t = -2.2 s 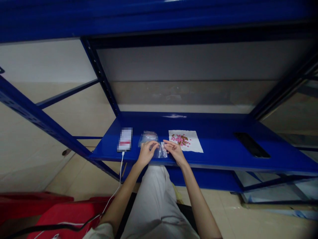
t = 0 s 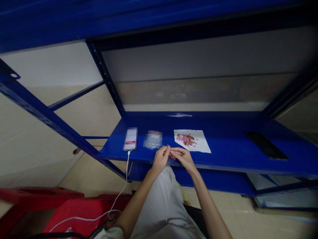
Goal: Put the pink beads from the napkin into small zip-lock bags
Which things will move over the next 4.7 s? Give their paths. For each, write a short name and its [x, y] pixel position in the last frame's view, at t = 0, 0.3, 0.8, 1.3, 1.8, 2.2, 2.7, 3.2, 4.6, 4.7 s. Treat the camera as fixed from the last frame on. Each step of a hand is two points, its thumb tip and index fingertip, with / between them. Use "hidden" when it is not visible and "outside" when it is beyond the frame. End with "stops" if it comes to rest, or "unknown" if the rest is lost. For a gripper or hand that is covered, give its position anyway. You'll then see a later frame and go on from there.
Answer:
small clear zip-lock bag: [170, 156] [169, 154] [173, 148] [170, 149] [171, 148] [168, 145] [169, 147] [168, 144] [181, 148] [181, 148]
left hand: [170, 147]/[171, 154] [170, 147]/[168, 155] [174, 146]/[169, 151] [170, 145]/[169, 152] [170, 145]/[168, 153] [171, 147]/[170, 149] [171, 148]/[170, 153] [169, 150]/[169, 152] [184, 155]/[182, 142] [184, 155]/[182, 143]
right hand: [171, 153]/[169, 149] [171, 153]/[169, 153] [171, 151]/[171, 151] [171, 149]/[169, 149] [170, 151]/[169, 151] [171, 149]/[170, 147] [171, 149]/[169, 149] [175, 146]/[173, 146] [187, 147]/[186, 146] [185, 148]/[184, 147]

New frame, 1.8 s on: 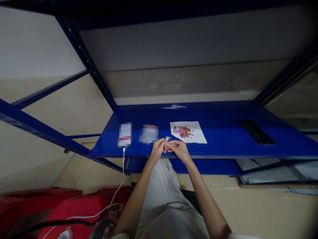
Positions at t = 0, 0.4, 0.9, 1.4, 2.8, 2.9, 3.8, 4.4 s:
small clear zip-lock bag: [167, 141] [165, 139] [165, 141] [164, 138] [178, 141] [177, 141] [173, 139] [173, 139]
left hand: [167, 139]/[165, 147] [168, 141]/[167, 143] [168, 142]/[167, 146] [166, 144]/[166, 146] [181, 148]/[178, 134] [181, 148]/[179, 136] [176, 141]/[174, 130] [177, 141]/[173, 133]
right hand: [166, 145]/[166, 145] [168, 143]/[166, 140] [168, 143]/[166, 142] [172, 140]/[170, 139] [184, 140]/[183, 139] [182, 140]/[180, 140] [191, 138]/[191, 138] [190, 136]/[191, 137]

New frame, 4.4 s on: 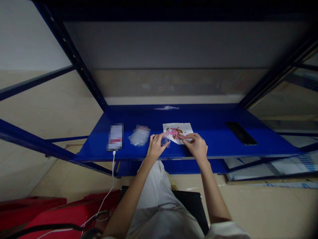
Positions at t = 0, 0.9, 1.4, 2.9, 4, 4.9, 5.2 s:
small clear zip-lock bag: [165, 141] [165, 140] [165, 139] [166, 139] [158, 138] [161, 139] [161, 139]
left hand: [169, 142]/[166, 135] [169, 141]/[167, 133] [169, 141]/[167, 133] [168, 140]/[166, 133] [161, 137]/[161, 131] [164, 138]/[165, 134] [164, 139]/[166, 135]
right hand: [182, 138]/[184, 138] [185, 137]/[185, 137] [174, 137]/[173, 136] [173, 136]/[170, 133] [184, 131]/[184, 130] [179, 131]/[177, 129] [184, 136]/[183, 135]

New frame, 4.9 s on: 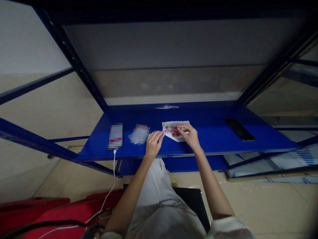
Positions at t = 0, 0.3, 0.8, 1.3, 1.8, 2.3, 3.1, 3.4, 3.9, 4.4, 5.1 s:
left hand: [163, 136]/[164, 132] [163, 137]/[165, 133] [163, 137]/[165, 133] [163, 137]/[164, 133] [163, 138]/[165, 135] [162, 136]/[162, 134] [160, 136]/[163, 133] [160, 136]/[161, 135] [163, 137]/[161, 139] [161, 137]/[162, 135] [160, 139]/[164, 138]
right hand: [177, 129]/[176, 127] [182, 133]/[182, 133] [180, 133]/[181, 132] [163, 136]/[163, 134] [165, 136]/[165, 136] [163, 136]/[162, 136] [178, 129]/[176, 127] [184, 133]/[184, 132] [181, 130]/[183, 130] [167, 138]/[166, 137] [162, 138]/[162, 134]

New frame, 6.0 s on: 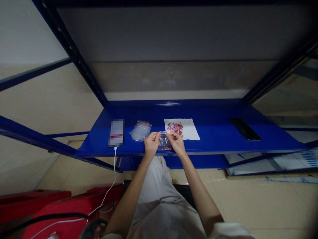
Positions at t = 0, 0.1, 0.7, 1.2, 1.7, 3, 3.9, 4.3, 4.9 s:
small clear zip-lock bag: [164, 141] [165, 141] [164, 142] [165, 141] [162, 139] [164, 141] [163, 142] [164, 143] [161, 134]
left hand: [161, 133]/[161, 135] [162, 133]/[161, 135] [163, 134]/[162, 135] [161, 133]/[163, 132] [165, 138]/[166, 136] [161, 131]/[161, 135] [161, 132]/[161, 135] [160, 133]/[162, 140] [163, 141]/[154, 131]
right hand: [167, 134]/[166, 137] [167, 134]/[166, 137] [164, 135]/[163, 135] [168, 133]/[167, 133] [164, 138]/[162, 132] [165, 132]/[163, 132] [165, 133]/[163, 134] [163, 134]/[163, 134] [166, 131]/[168, 125]

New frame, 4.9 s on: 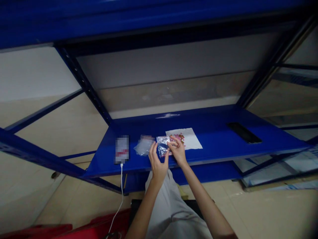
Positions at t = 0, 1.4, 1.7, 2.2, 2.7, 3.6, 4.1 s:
small clear zip-lock bag: hidden [150, 143] [165, 151] [168, 152] [169, 151] [166, 148] [168, 151]
left hand: [166, 152]/[157, 143] [147, 145]/[148, 140] [160, 149]/[162, 150] [167, 150]/[165, 152] [173, 153]/[172, 155] unknown
right hand: [169, 143]/[170, 136] [170, 142]/[167, 140] [171, 145]/[167, 144] [175, 153]/[173, 149] [175, 150]/[173, 148] [171, 157]/[169, 156] [171, 157]/[169, 158]

